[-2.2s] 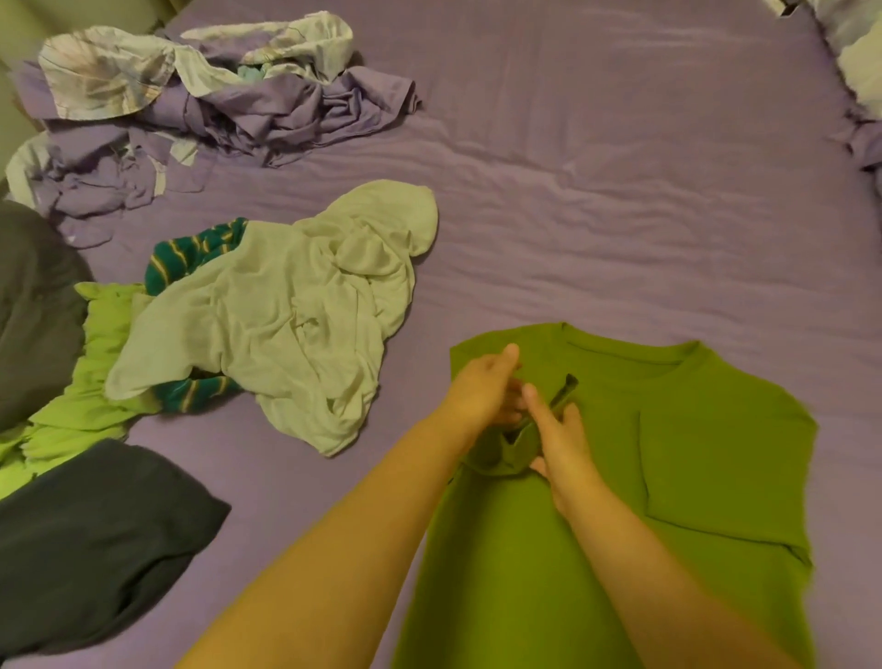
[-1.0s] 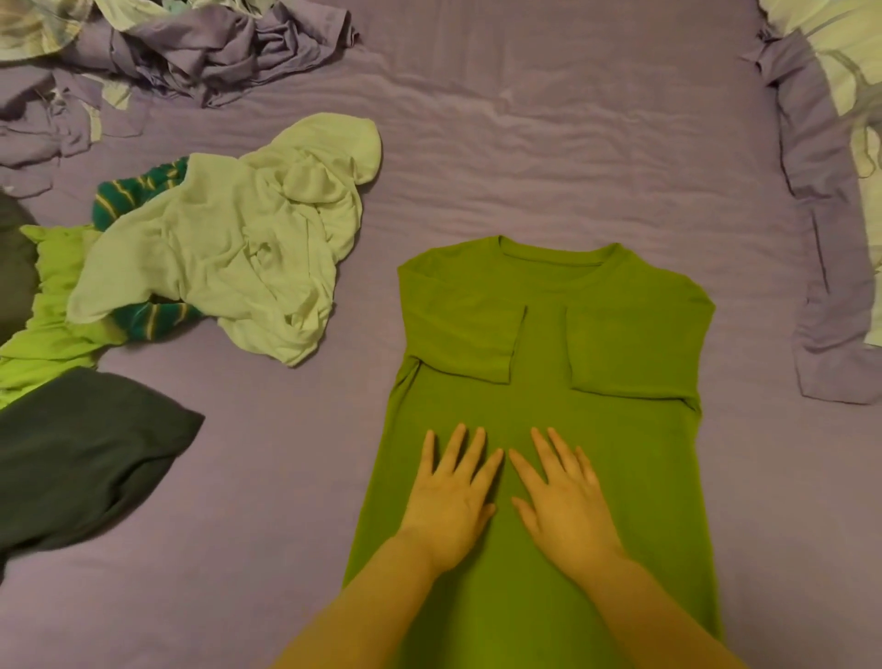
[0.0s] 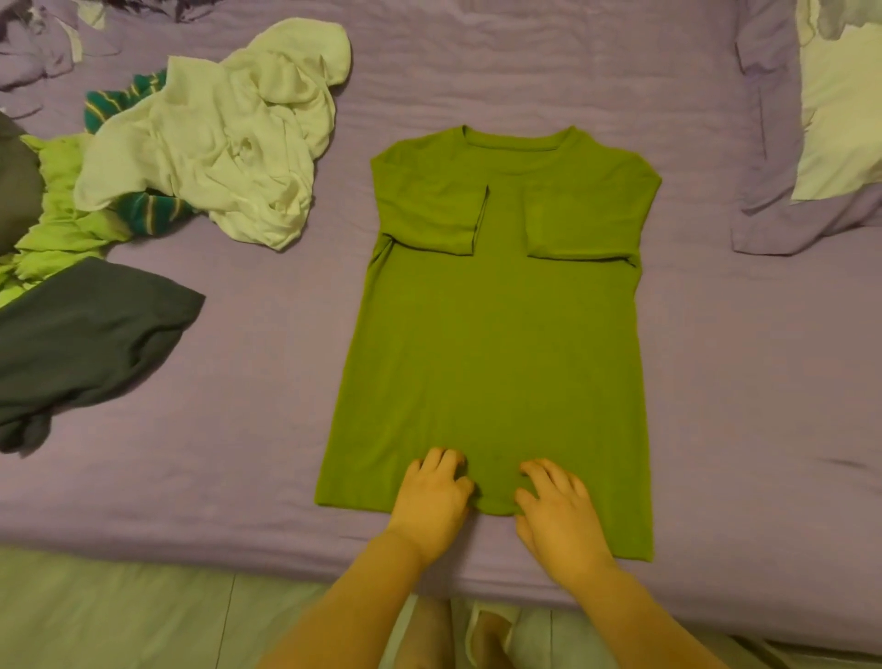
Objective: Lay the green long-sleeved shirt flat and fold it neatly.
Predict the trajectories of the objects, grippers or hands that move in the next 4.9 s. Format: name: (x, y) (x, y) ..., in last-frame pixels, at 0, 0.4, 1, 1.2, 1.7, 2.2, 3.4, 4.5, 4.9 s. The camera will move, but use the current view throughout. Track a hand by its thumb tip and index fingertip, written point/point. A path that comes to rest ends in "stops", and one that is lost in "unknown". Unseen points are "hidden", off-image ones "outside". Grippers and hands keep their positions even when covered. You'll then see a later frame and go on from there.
green long-sleeved shirt: (499, 338) (503, 297) (506, 252) (510, 252) (513, 234) (512, 218) (512, 218) (512, 218) (501, 215)
left hand: (460, 512)/(454, 509) (479, 353)/(460, 334) (419, 163)/(427, 158) (431, 142)/(434, 138) (450, 153)/(446, 140) (518, 217)/(512, 207) (442, 177)/(432, 160) (626, 249)/(613, 264) (631, 213)/(585, 217)
right hand: (523, 536)/(528, 523) (527, 345)/(539, 342) (539, 170)/(549, 172) (540, 154)/(550, 156) (538, 158)/(547, 146) (558, 205)/(561, 195) (501, 193)/(514, 182) (615, 213)/(633, 170) (585, 184)/(616, 149)

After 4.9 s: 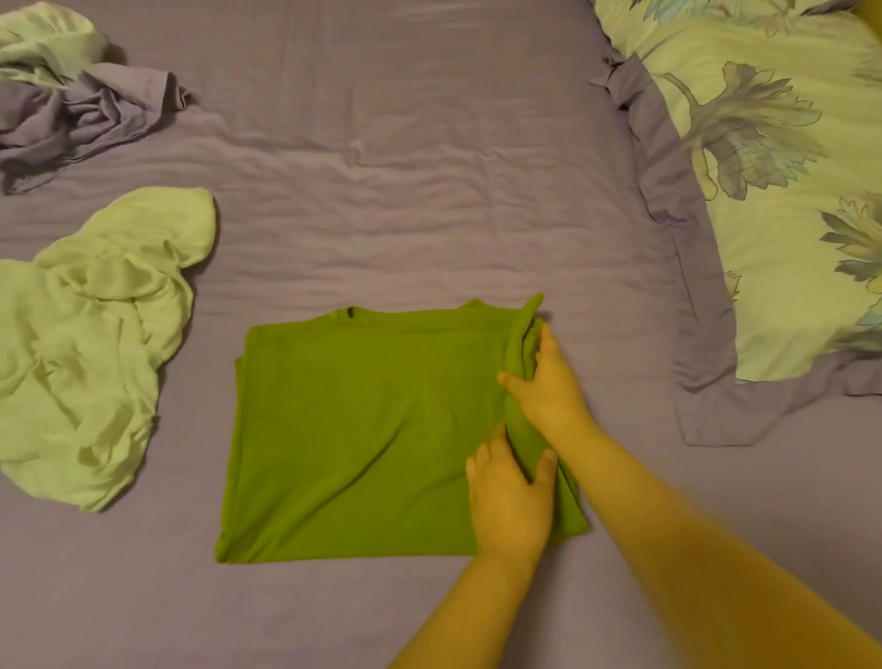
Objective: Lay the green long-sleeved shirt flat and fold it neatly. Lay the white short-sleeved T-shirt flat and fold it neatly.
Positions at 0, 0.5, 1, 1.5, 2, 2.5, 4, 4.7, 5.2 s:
green long-sleeved shirt: (397, 435) (343, 436) (343, 440) (323, 428) (340, 439) (347, 418) (562, 332) (576, 318) (576, 318)
left hand: (553, 450)/(504, 421) (430, 451)/(407, 424) (283, 456)/(258, 442) (259, 478)/(249, 447) (272, 428)/(249, 428) (279, 370)/(289, 349) (504, 395)/(491, 382) (317, 601)/(307, 574) outside
right hand: (498, 378)/(530, 326) (380, 356)/(383, 335) (260, 403)/(274, 378) (296, 444)/(288, 441) (376, 432)/(414, 401) (368, 376)/(366, 354) (616, 406)/(616, 381) (399, 572)/(408, 511) (105, 574)/(143, 509)

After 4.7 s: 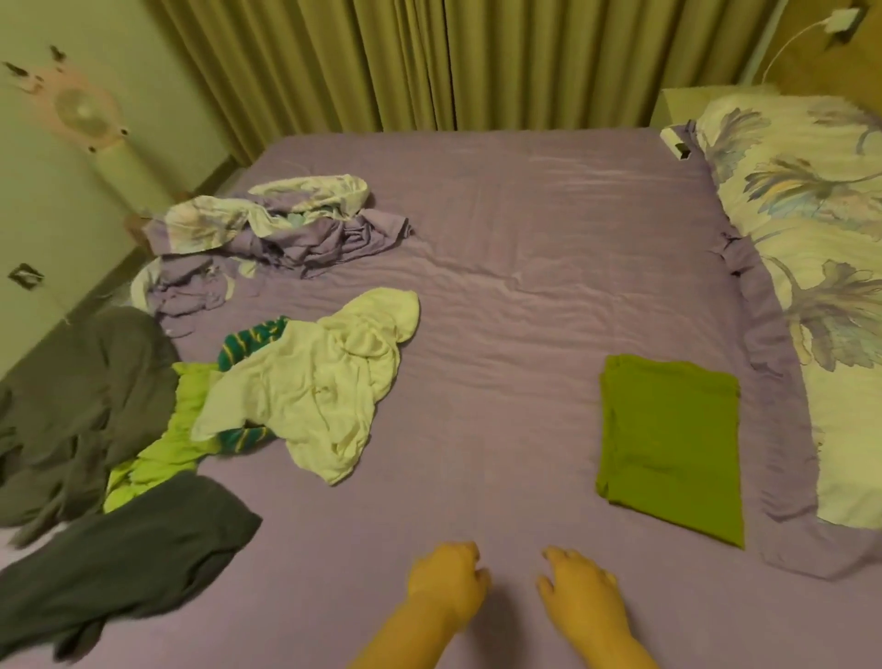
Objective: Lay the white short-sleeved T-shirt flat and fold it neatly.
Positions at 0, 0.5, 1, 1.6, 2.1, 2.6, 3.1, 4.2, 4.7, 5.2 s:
white short-sleeved T-shirt: (303, 393) (303, 393) (303, 393) (279, 379) (240, 382) (350, 482) (332, 414) (301, 413) (314, 430) (296, 393)
left hand: (484, 564)/(471, 553) (310, 522)/(312, 519) (304, 450)/(313, 446) (314, 415)/(316, 409) (136, 242)/(86, 245) outside outside unknown
right hand: (532, 565)/(537, 534) (380, 511)/(392, 484) (330, 463)/(341, 450) (305, 411)/(296, 412) (227, 313)/(199, 284) (176, 344)/(186, 310) unknown

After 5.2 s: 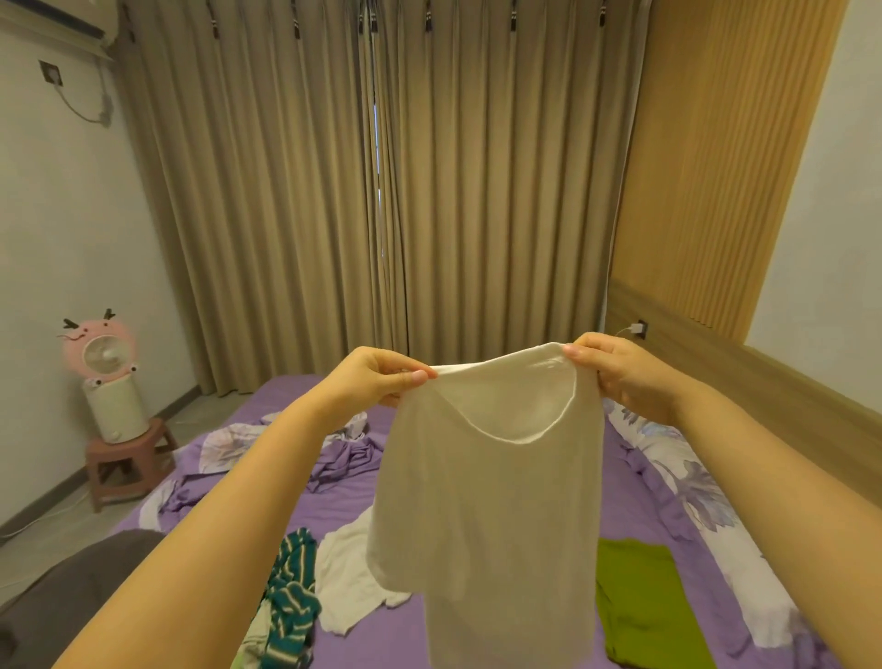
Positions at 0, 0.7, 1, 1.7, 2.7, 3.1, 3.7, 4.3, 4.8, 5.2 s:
white short-sleeved T-shirt: (496, 510) (491, 541) (498, 528) (527, 521) (546, 536) (578, 581) outside outside outside outside
left hand: (425, 377)/(437, 372) (430, 449)/(439, 409) (443, 409)/(447, 391) (419, 390)/(432, 397) (429, 393)/(439, 398) (439, 453)/(445, 451) (434, 569)/(427, 572) (419, 616)/(419, 625) (416, 594)/(413, 588) (512, 653)/(518, 651)
right hand: (561, 350)/(565, 366) (555, 392)/(558, 396) (557, 359)/(581, 388) (595, 396)/(614, 408) (642, 412)/(628, 418) (644, 478)/(638, 488) (584, 581)/(596, 596) (550, 634)/(554, 649) (535, 594)/(537, 594) (544, 645)/(549, 635)

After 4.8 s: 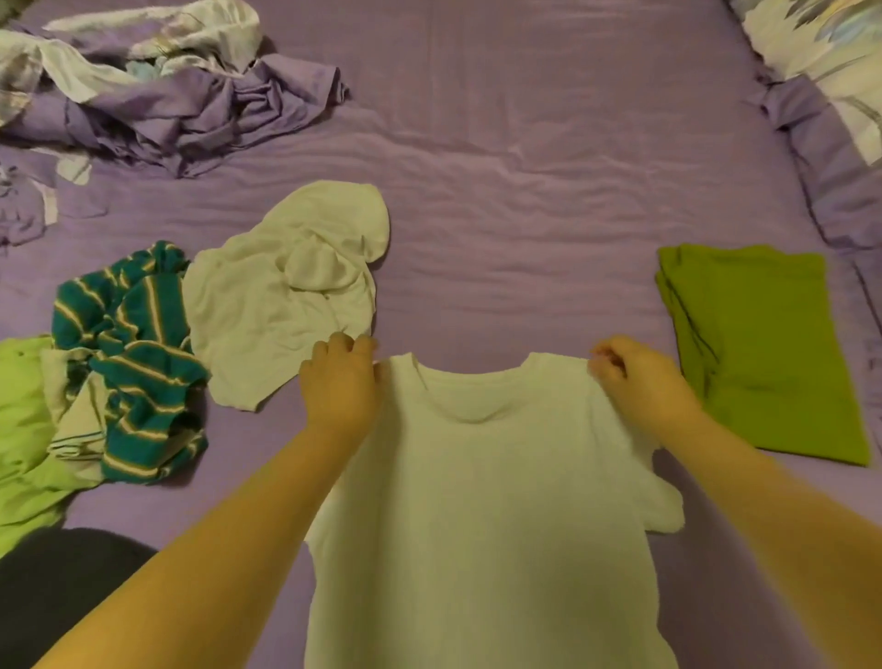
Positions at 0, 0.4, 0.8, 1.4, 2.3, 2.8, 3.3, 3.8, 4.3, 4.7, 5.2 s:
white short-sleeved T-shirt: (485, 517) (485, 516) (506, 498) (516, 501) (503, 541) (492, 527) (482, 521) (489, 584) stops
left hand: (370, 360)/(366, 347) (541, 441)/(547, 429) (619, 390)/(625, 378) (613, 447)/(623, 433) (489, 496)/(471, 450) (342, 418)/(329, 383) (283, 409)/(278, 407) (367, 548)/(372, 496) outside/(476, 666) outside outside
right hand: (594, 359)/(595, 354) (596, 428)/(600, 406) (631, 437)/(631, 398) (708, 450)/(723, 444) (543, 476)/(543, 467) (390, 475)/(411, 472) (319, 493)/(350, 420) (394, 537)/(421, 478) (522, 664)/(523, 618) outside outside

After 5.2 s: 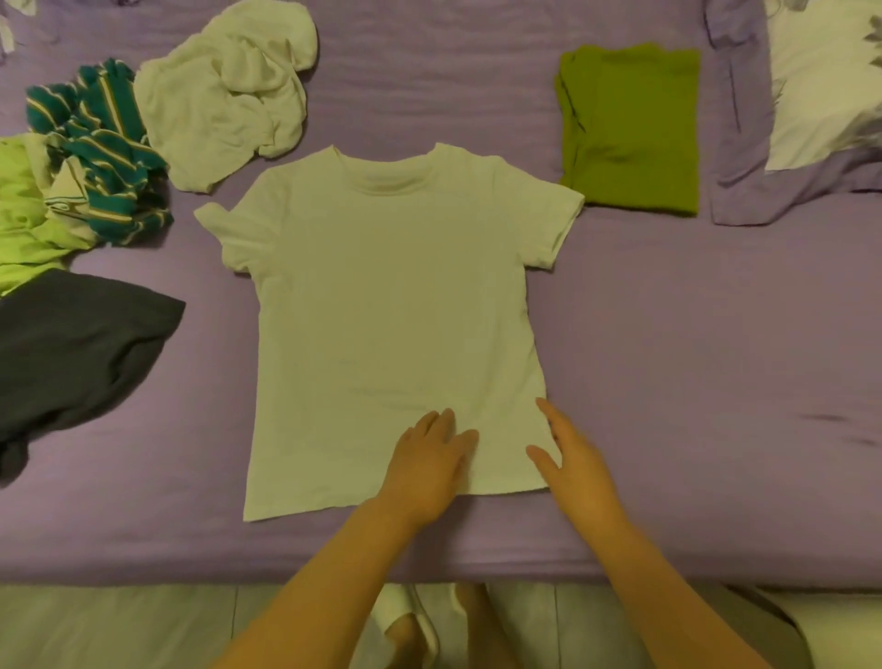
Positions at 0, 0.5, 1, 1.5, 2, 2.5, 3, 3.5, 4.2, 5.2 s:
white short-sleeved T-shirt: (395, 324) (395, 324) (402, 320) (416, 321) (416, 321) (416, 321) (406, 274) (396, 266) (408, 292) (397, 266)
left hand: (463, 449)/(469, 434) (433, 525)/(447, 473) (428, 457)/(440, 452) (400, 455)/(412, 428) (330, 366)/(345, 348) (230, 217)/(211, 175) (239, 203)/(228, 200) (270, 185)/(284, 186) (423, 239)/(413, 211) (437, 182)/(458, 200)
right hand: (529, 440)/(537, 398) (550, 481)/(547, 444) (502, 456)/(494, 461) (443, 467)/(444, 459) (387, 365)/(379, 344) (276, 247)/(281, 207) (262, 257)/(292, 187) (300, 228)/(333, 204) (473, 235)/(481, 252) (489, 202)/(492, 165)

